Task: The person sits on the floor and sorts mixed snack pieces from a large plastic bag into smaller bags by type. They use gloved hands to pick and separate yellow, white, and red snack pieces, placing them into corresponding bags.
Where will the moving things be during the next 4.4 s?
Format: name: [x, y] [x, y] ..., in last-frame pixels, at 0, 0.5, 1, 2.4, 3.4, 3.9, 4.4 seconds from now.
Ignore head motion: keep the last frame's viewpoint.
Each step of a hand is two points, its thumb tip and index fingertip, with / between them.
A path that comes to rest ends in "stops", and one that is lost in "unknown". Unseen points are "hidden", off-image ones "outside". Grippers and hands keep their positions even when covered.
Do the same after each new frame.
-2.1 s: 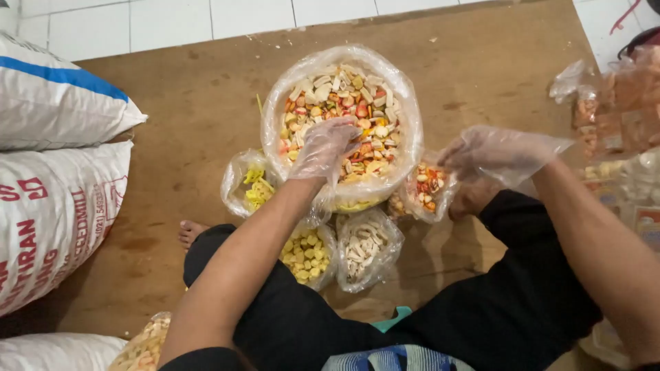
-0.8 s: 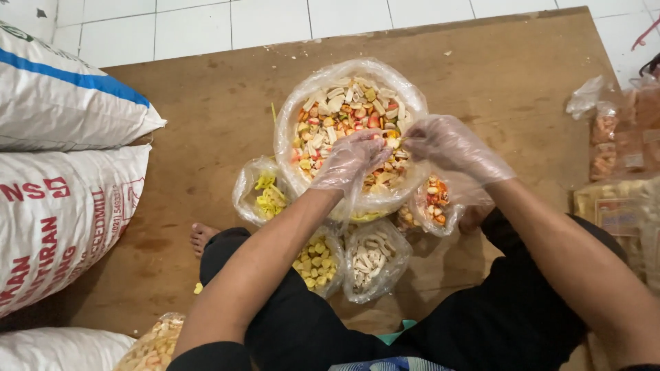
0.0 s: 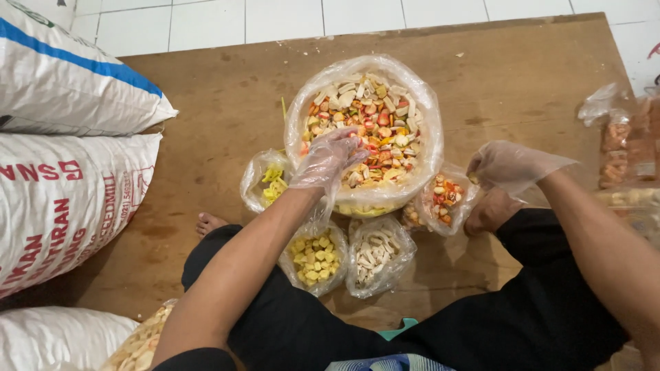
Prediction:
red snack piece: hidden hidden hidden hidden [328, 145] [370, 140] [365, 130]
left hand: [358, 140]/[359, 130] [352, 141]/[351, 131] [370, 141]/[370, 127] [376, 137]/[370, 129] [333, 148]/[334, 145] [374, 147]/[375, 140] [370, 148]/[372, 152]
right hand: [487, 180]/[472, 184] [463, 174]/[463, 181] [454, 155]/[454, 138] [365, 144]/[360, 133] [477, 150]/[469, 132] [378, 155]/[368, 144] [371, 130]/[367, 133]

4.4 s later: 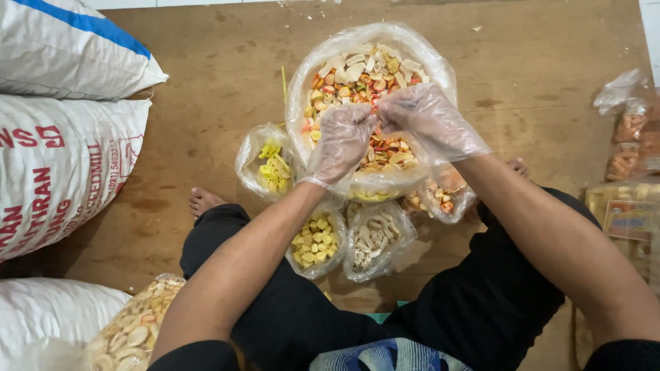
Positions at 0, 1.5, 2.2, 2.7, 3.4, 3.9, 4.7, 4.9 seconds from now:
red snack piece: [373, 109] [381, 123] hidden hidden hidden hidden hidden hidden
orange snack piece: hidden hidden hidden hidden hidden [365, 98] [377, 103] [380, 103]
left hand: [376, 129]/[378, 134] [381, 130]/[373, 135] [385, 148]/[393, 140] [374, 135]/[384, 112] [351, 100]/[352, 92] [370, 103]/[368, 99] [394, 126]/[384, 99] [396, 121]/[390, 94]
right hand: [381, 110]/[375, 113] [389, 128]/[393, 128] [378, 132]/[379, 128] [412, 119]/[408, 106] [498, 148]/[502, 142] [495, 130]/[497, 107] [363, 132]/[373, 128] [381, 135]/[388, 130]

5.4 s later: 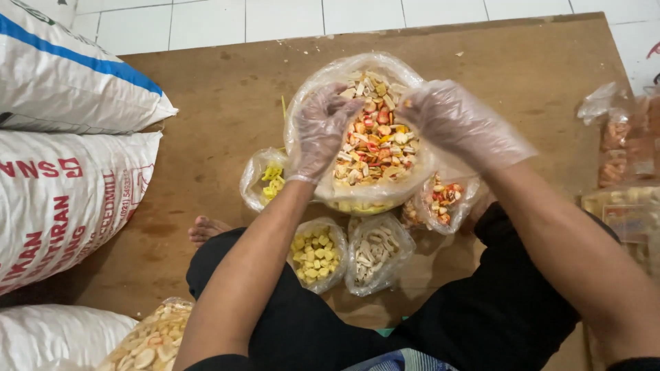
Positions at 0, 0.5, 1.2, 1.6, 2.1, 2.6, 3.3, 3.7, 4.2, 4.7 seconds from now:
handful of red and white snack pieces: hidden hidden hidden hidden hidden hidden [402, 119] [398, 117] [378, 127] hidden
left hand: [366, 99]/[348, 85] [383, 146]/[384, 136] [386, 148]/[382, 154] [361, 137]/[362, 139] [345, 131]/[345, 130] [347, 129]/[344, 133] [365, 134]/[362, 122] [366, 140]/[366, 122] [363, 145]/[366, 125] [361, 140]/[363, 123]
right hand: [404, 132]/[417, 135] [462, 166]/[472, 169] [439, 136]/[444, 135] [396, 128]/[399, 122] [386, 136]/[391, 140] [385, 133]/[380, 132] [397, 131]/[386, 111] [398, 122]/[392, 118] [377, 134]/[369, 142] [384, 124]/[377, 125]

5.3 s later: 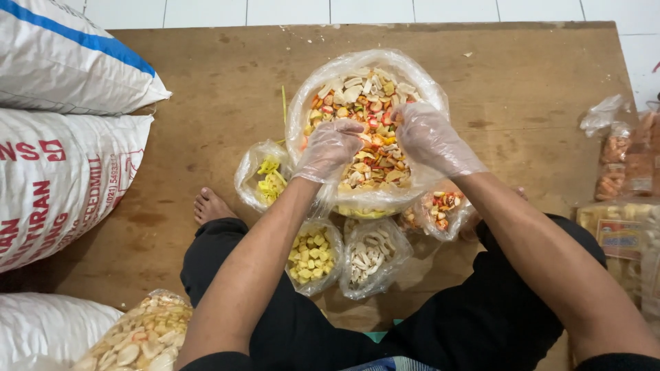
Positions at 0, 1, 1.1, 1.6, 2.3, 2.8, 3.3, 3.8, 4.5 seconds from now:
handful of red and white snack pieces: hidden hidden hidden hidden hidden hidden [382, 155] [373, 152] [373, 144]
left hand: [362, 147]/[367, 130] [365, 150]/[369, 136] [364, 151]/[371, 137] [370, 158]/[375, 144] [368, 167]/[375, 149] [370, 151]/[370, 136] [380, 159]/[385, 144] [382, 143]/[381, 144] [370, 146]/[370, 135]
right hand: [397, 135]/[392, 125] [385, 140]/[387, 152] [380, 137]/[383, 142] [387, 154]/[382, 137] [398, 162]/[401, 157] [412, 160]/[420, 162] [391, 164]/[383, 144] [374, 163]/[371, 156] [369, 156]/[360, 143]

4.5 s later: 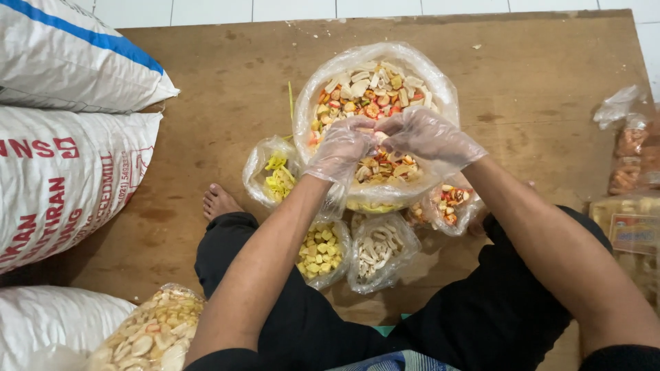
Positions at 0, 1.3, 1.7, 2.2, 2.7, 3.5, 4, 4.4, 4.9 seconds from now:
handful of red and white snack pieces: [379, 136] [393, 122] [391, 128] hidden hidden hidden hidden hidden hidden
left hand: [377, 139]/[377, 127] [389, 121]/[382, 107] [367, 105]/[362, 109] [364, 104]/[370, 112] [356, 140]/[388, 114] [376, 157]/[375, 112] [376, 159]/[378, 113] [370, 157]/[367, 148] [351, 160]/[355, 144]
right hand: [376, 149]/[367, 135] [386, 132]/[389, 111] [390, 135]/[381, 132] [512, 122]/[519, 111] [478, 119]/[476, 94] [405, 132]/[403, 110] [373, 147]/[388, 105] [386, 143]/[390, 139] [390, 163]/[371, 147]

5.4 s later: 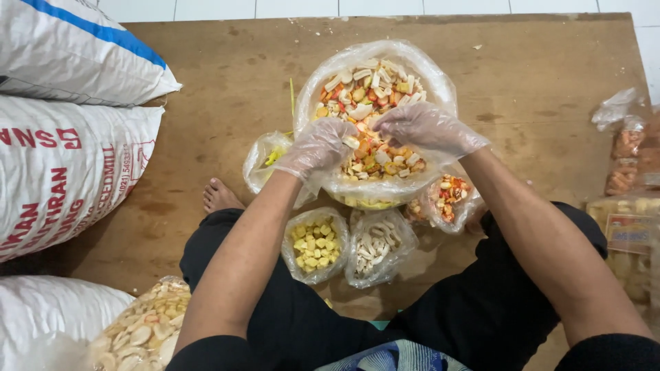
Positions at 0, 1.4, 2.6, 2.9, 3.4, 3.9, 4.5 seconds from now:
white snack pieces: [351, 142] [343, 145] [366, 164] hidden hidden hidden hidden
white snack piece: hidden hidden hidden hidden hidden [385, 154] [427, 137]
left hand: [355, 147]/[363, 138] [351, 161]/[326, 170] [368, 178]/[356, 161] [348, 168]/[342, 161] [345, 163]/[345, 162] [388, 164]/[397, 154] [385, 130]/[387, 124]
right hand: [382, 127]/[374, 130] [404, 247]/[381, 238] [382, 160]/[378, 167] [403, 222]/[396, 222] [381, 199]/[371, 199] [397, 165]/[389, 165] [416, 150]/[417, 143]

